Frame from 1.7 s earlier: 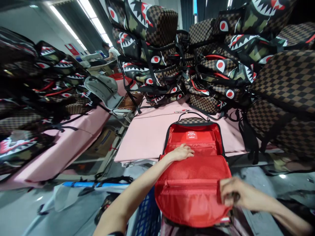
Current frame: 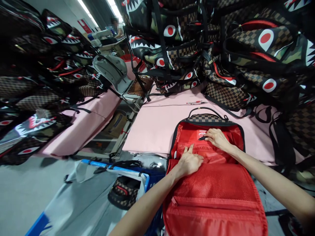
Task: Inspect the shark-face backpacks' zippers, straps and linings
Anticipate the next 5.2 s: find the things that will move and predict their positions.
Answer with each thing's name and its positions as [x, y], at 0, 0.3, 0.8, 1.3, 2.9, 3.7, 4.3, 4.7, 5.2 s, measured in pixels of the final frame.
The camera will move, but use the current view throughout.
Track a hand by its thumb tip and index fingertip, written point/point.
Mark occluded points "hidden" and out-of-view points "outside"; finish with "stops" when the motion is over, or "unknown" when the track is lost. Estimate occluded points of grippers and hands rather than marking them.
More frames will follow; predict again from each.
checkered camo shark-face backpack: [212, 177] [212, 176] [212, 175] [210, 174] [226, 166] [208, 171] [188, 169] [195, 159] [205, 157]
small black thread snips: [204, 138] [204, 137] [203, 138] [202, 138] [249, 136] [231, 153] [220, 164] [230, 151] [229, 148]
left hand: [202, 161]/[203, 160] [203, 161]/[203, 160] [203, 161]/[204, 161] [203, 160]/[204, 160] [198, 167]/[200, 175] [184, 145]/[183, 139] [178, 163]/[176, 164] [183, 151]/[181, 149] [180, 149]/[183, 151]
right hand: [205, 139]/[203, 137] [206, 138]/[205, 138] [205, 139]/[203, 137] [204, 139]/[203, 139] [266, 134]/[243, 113] [244, 149]/[217, 128] [236, 153]/[211, 139] [239, 143]/[216, 130] [237, 137]/[220, 125]

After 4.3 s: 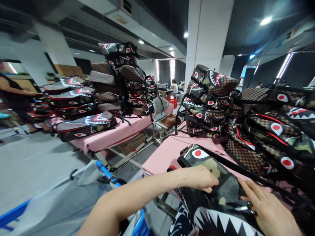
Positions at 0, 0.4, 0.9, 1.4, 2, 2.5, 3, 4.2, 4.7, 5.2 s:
checkered camo shark-face backpack: [217, 200] [222, 194] [232, 194] [229, 191] [223, 177] [233, 180] [259, 171] [271, 181] [266, 187] [284, 206]
small black thread snips: [245, 207] [252, 199] [252, 195] [251, 198] [233, 183] [289, 199] outside [288, 185] outside outside
left hand: [211, 190]/[210, 190] [214, 183]/[212, 181] [214, 179]/[215, 182] [216, 182]/[218, 183] [216, 169]/[215, 174] unknown
right hand: [258, 201]/[237, 181] [260, 194]/[241, 176] [258, 186]/[244, 172] [253, 188]/[242, 175] [233, 182]/[226, 173] [244, 195]/[243, 199] outside [286, 165]/[277, 159] outside outside

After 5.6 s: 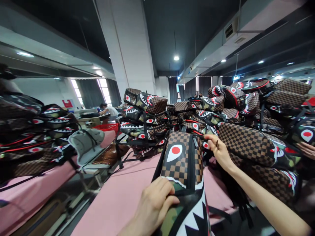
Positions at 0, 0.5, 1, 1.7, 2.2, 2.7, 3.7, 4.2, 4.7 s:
checkered camo shark-face backpack: [183, 187] outside outside outside outside outside outside outside outside
small black thread snips: [217, 144] [196, 219] outside outside hidden hidden hidden hidden outside
left hand: [175, 195]/[173, 200] [177, 209]/[176, 216] [175, 226]/[182, 187] outside outside outside outside/[137, 214] unknown
right hand: [207, 143]/[201, 140] [193, 215]/[188, 219] outside outside outside outside [167, 227]/[163, 234] [173, 227]/[168, 226] outside

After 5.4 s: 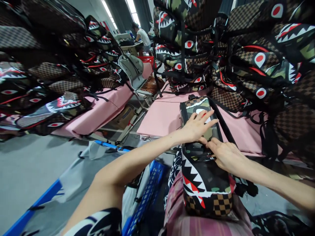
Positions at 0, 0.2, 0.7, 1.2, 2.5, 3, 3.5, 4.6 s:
checkered camo shark-face backpack: [206, 159] [207, 161] [212, 159] [206, 152] hidden [247, 125] [234, 120] [240, 124]
small black thread snips: [211, 157] [214, 162] [222, 176] hidden [239, 143] [277, 167] [311, 147] [265, 104]
left hand: [206, 140]/[218, 120] [209, 140]/[223, 123] [202, 154]/[197, 165] [200, 172]/[196, 173] unknown
right hand: [219, 154]/[208, 149] [222, 163]/[212, 162] [223, 170]/[215, 172] [208, 181]/[202, 178] [224, 139]/[223, 132] [247, 151]/[275, 128] [276, 131]/[273, 127] [273, 104]/[263, 102]

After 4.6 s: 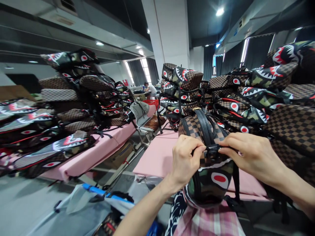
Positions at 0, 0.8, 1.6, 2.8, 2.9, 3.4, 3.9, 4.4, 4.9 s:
checkered camo shark-face backpack: [208, 161] [207, 162] [209, 157] [214, 166] stops
small black thread snips: [220, 147] [217, 147] [235, 151] [248, 153] [248, 153] [246, 151] [245, 149] [247, 148] [246, 146]
left hand: [203, 146]/[205, 152] [206, 110]/[212, 118] [201, 104]/[196, 113] [232, 142]/[231, 143] stops
right hand: [221, 147]/[219, 145] [227, 146]/[224, 143] [228, 156]/[224, 143] [261, 159]/[258, 155] [263, 160]/[258, 156] [272, 160]/[257, 153] [273, 160]/[251, 156] [269, 151]/[255, 147] [265, 143]/[252, 147]

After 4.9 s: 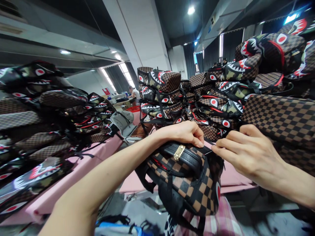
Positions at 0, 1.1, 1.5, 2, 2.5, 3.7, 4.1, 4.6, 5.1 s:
checkered camo shark-face backpack: [184, 180] [185, 179] [184, 172] [186, 171] [188, 164] [181, 166] [175, 169] [171, 169] [171, 167]
small black thread snips: [209, 152] [225, 164] [224, 144] [214, 161] [200, 144] [197, 180] [213, 136] [197, 128] [199, 133]
left hand: [202, 148]/[202, 148] [202, 147]/[201, 148] [201, 140]/[199, 142] [200, 136]/[198, 137] [186, 144]/[185, 140] [153, 112]/[159, 113] [156, 130]/[156, 129] outside [182, 205]/[187, 190]
right hand: [223, 148]/[217, 151] [215, 157]/[211, 158] [219, 149]/[217, 138] [217, 161]/[213, 157] [204, 146]/[201, 143] [195, 170]/[194, 155] [198, 133]/[198, 127] [186, 130]/[188, 129] [186, 135]/[190, 136]

